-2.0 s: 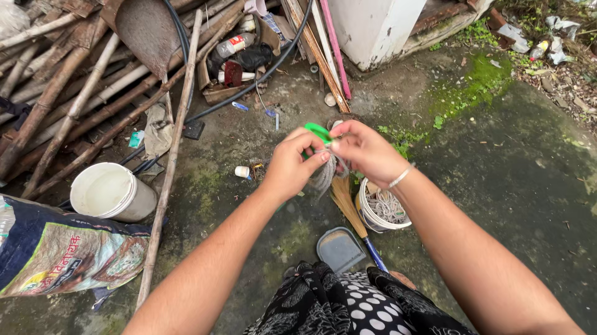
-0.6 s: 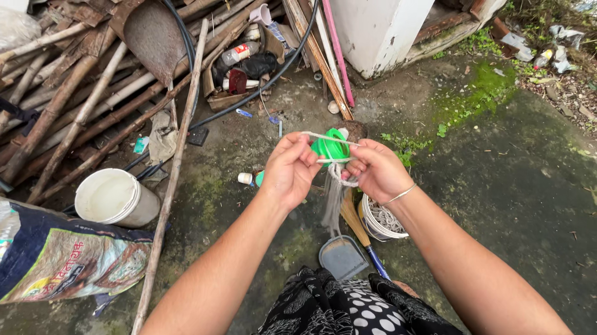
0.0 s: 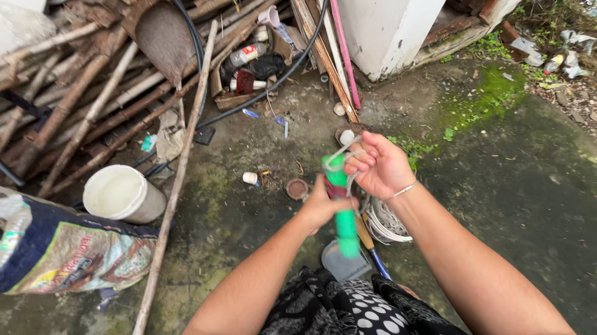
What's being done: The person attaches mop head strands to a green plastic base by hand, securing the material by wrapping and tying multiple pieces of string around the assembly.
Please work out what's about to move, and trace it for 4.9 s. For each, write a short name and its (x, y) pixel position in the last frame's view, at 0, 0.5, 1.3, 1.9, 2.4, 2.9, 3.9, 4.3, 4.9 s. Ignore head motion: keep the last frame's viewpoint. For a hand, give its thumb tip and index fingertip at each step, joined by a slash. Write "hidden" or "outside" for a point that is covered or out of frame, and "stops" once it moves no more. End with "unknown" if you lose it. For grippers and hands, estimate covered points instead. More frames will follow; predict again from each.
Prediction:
green plastic mop base: (341, 203) (297, 187) (354, 171) (367, 169) (308, 172) (336, 172) (352, 172) (352, 166) (336, 203)
bundle of grey mop strands: (352, 186) (293, 161) (375, 163) (385, 163) (276, 162) (379, 157) (377, 160) (382, 166) (362, 176)
loose grey string: (343, 156) (396, 131) (381, 161) (396, 154) (428, 180) (419, 180) hidden hidden hidden
left hand: (355, 201)/(336, 174) (314, 174)/(302, 170) (370, 168)/(345, 151) (373, 178)/(354, 161) (318, 168)/(297, 159) (353, 169)/(338, 156) (372, 170)/(358, 156) (368, 156)/(357, 134) (364, 155)/(354, 158)
right hand: (366, 133)/(376, 153) (489, 94)/(471, 115) (378, 158)/(389, 161) (396, 153)/(401, 161) (442, 174)/(450, 180) (435, 178)/(435, 177) (386, 144)/(385, 143) (379, 139)/(375, 143) (361, 140)/(357, 150)

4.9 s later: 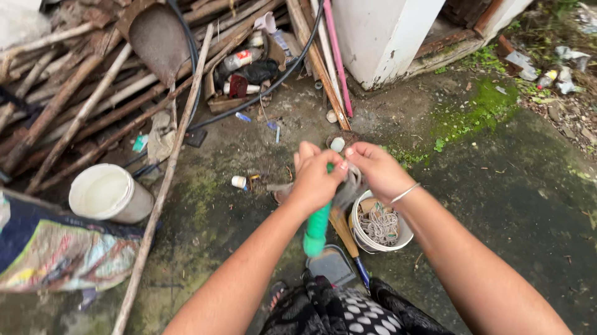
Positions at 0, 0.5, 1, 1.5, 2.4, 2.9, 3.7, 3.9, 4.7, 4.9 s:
green plastic mop base: (319, 212) (313, 197) (317, 170) (295, 217) (297, 214) (300, 227) (302, 240) (297, 239) (310, 161) (313, 155)
bundle of grey mop strands: (347, 186) (352, 192) (335, 203) (324, 209) (331, 196) (336, 198) (339, 204) (338, 213) (327, 197) (321, 189)
left hand: (349, 166)/(339, 168) (349, 180)/(339, 177) (336, 187)/(334, 173) (329, 185)/(326, 177) (331, 157)/(313, 173) (335, 161)/(333, 173) (340, 159)/(315, 176) (331, 154)/(309, 174) (312, 175)/(296, 154) (314, 167)/(297, 149)
right hand: (347, 149)/(343, 159) (363, 148)/(366, 158) (345, 149)/(347, 159) (337, 163)/(332, 177) (351, 154)/(356, 166) (336, 169)/(335, 180) (344, 160)/(344, 172) (348, 159)/(351, 176) (343, 169)/(349, 189) (338, 180)/(347, 201)

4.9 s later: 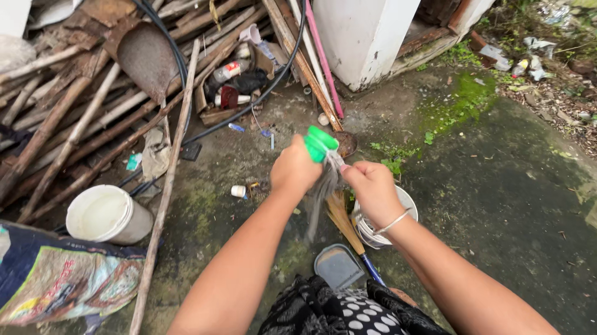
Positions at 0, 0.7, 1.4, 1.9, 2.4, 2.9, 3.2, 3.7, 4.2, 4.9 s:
green plastic mop base: (315, 151) (304, 162) (300, 194) (315, 171) (306, 164) (301, 163) (295, 181) (291, 176) (247, 154) (280, 168)
bundle of grey mop strands: (326, 181) (323, 188) (324, 190) (336, 180) (320, 183) (320, 182) (321, 191) (324, 188) (273, 179) (316, 189)
loose grey strings: hidden hidden hidden hidden hidden (329, 168) (331, 168) (334, 168) (397, 160) (329, 154)
left hand: (317, 161)/(299, 146) (324, 157)/(307, 153) (318, 187)/(306, 173) (326, 184)/(303, 167) (313, 181)/(302, 172) (305, 176)/(296, 168) (310, 181)/(301, 168) (303, 177)/(298, 163) (250, 167)/(239, 154) (288, 174)/(284, 159)
right hand: (343, 170)/(353, 190) (346, 185)/(355, 200) (357, 156)/(361, 153) (343, 168)/(348, 167) (331, 203)/(343, 211) (349, 188)/(362, 198) (340, 172)/(339, 159) (344, 165)/(345, 167) (427, 158)/(423, 170) (319, 170)/(322, 168)

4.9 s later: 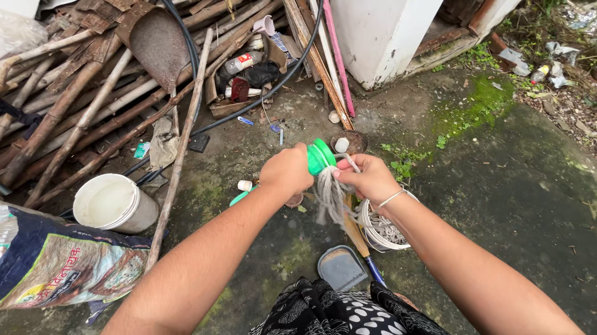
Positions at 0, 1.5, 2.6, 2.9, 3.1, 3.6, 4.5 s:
green plastic mop base: (294, 170) (294, 161) (352, 191) (358, 192) (360, 191) (381, 186) (366, 189)
bundle of grey mop strands: (330, 194) (320, 164) (376, 180) (384, 174) (385, 170) (405, 172) (413, 175)
loose grey strings: (352, 164) (438, 189) (447, 182) (421, 197) (421, 197) hidden hidden
left hand: (302, 177)/(299, 161) (315, 165)/(296, 139) (374, 174)/(360, 170) (380, 175)/(365, 171) (382, 173)/(369, 168) (404, 165)/(392, 160) (375, 147)/(405, 178)
right hand: (335, 174)/(338, 171) (451, 178)/(451, 171) (434, 188)/(429, 183) (428, 193)/(426, 186) (428, 186)/(428, 184) (409, 156)/(408, 146) (408, 170)/(397, 170)

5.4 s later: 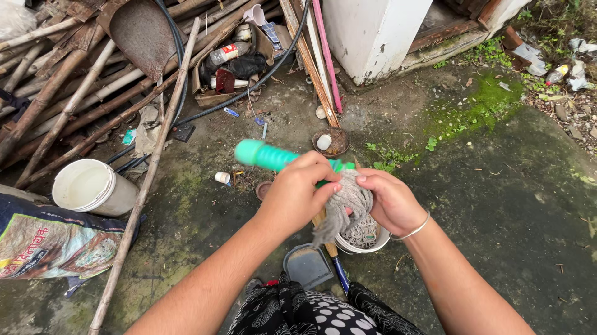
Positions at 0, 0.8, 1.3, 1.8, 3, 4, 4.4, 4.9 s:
green plastic mop base: (291, 162) (283, 185) (284, 178) (287, 189) (319, 180) (294, 196) (276, 206) (272, 227)
bundle of grey mop strands: (346, 203) (347, 200) (349, 197) (358, 214) (378, 198) (364, 209) (363, 222) (363, 235)
left hand: (335, 190)/(335, 179) (341, 193)/(329, 173) (331, 171)/(328, 169) (360, 196)/(360, 189) (292, 152)/(281, 180) (359, 180)/(360, 181) (366, 200)/(354, 198) (378, 177)/(369, 199)
right hand: (362, 177)/(341, 177) (355, 167)/(347, 167) (360, 170)/(350, 174) (368, 177)/(355, 175) (390, 166)/(386, 172) (379, 174)/(368, 181) (364, 179)/(350, 185) (371, 193)/(353, 192)

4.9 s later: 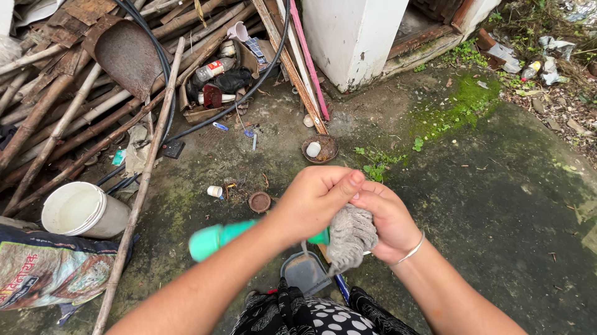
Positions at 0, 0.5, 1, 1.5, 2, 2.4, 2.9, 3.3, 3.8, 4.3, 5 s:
green plastic mop base: (261, 234) (275, 227) (268, 212) (270, 233) (266, 225) (270, 213) (290, 211) (291, 205) (274, 196) (279, 226) (315, 242)
bundle of grey mop strands: (351, 234) (349, 229) (341, 244) (348, 233) (349, 226) (344, 224) (356, 215) (350, 215) (358, 217) (358, 223) (348, 227)
left hand: (359, 177)/(354, 199) (342, 174)/(318, 202) (358, 209)/(325, 211) (341, 203)/(298, 207) (334, 190)/(312, 192) (341, 202)/(333, 196) (259, 129)/(266, 130) (325, 175)/(321, 167) (346, 207)/(339, 200) (343, 197)/(339, 203) (341, 186)/(315, 202)
right hand: (356, 193)/(339, 194) (361, 189)/(359, 185) (345, 201)/(329, 211) (351, 189)/(347, 194) (359, 175)/(356, 187) (353, 169)/(346, 179) (372, 169)/(363, 177) (371, 169)/(365, 181) (386, 176)/(382, 194) (368, 182)/(372, 192) (356, 184)/(355, 184)

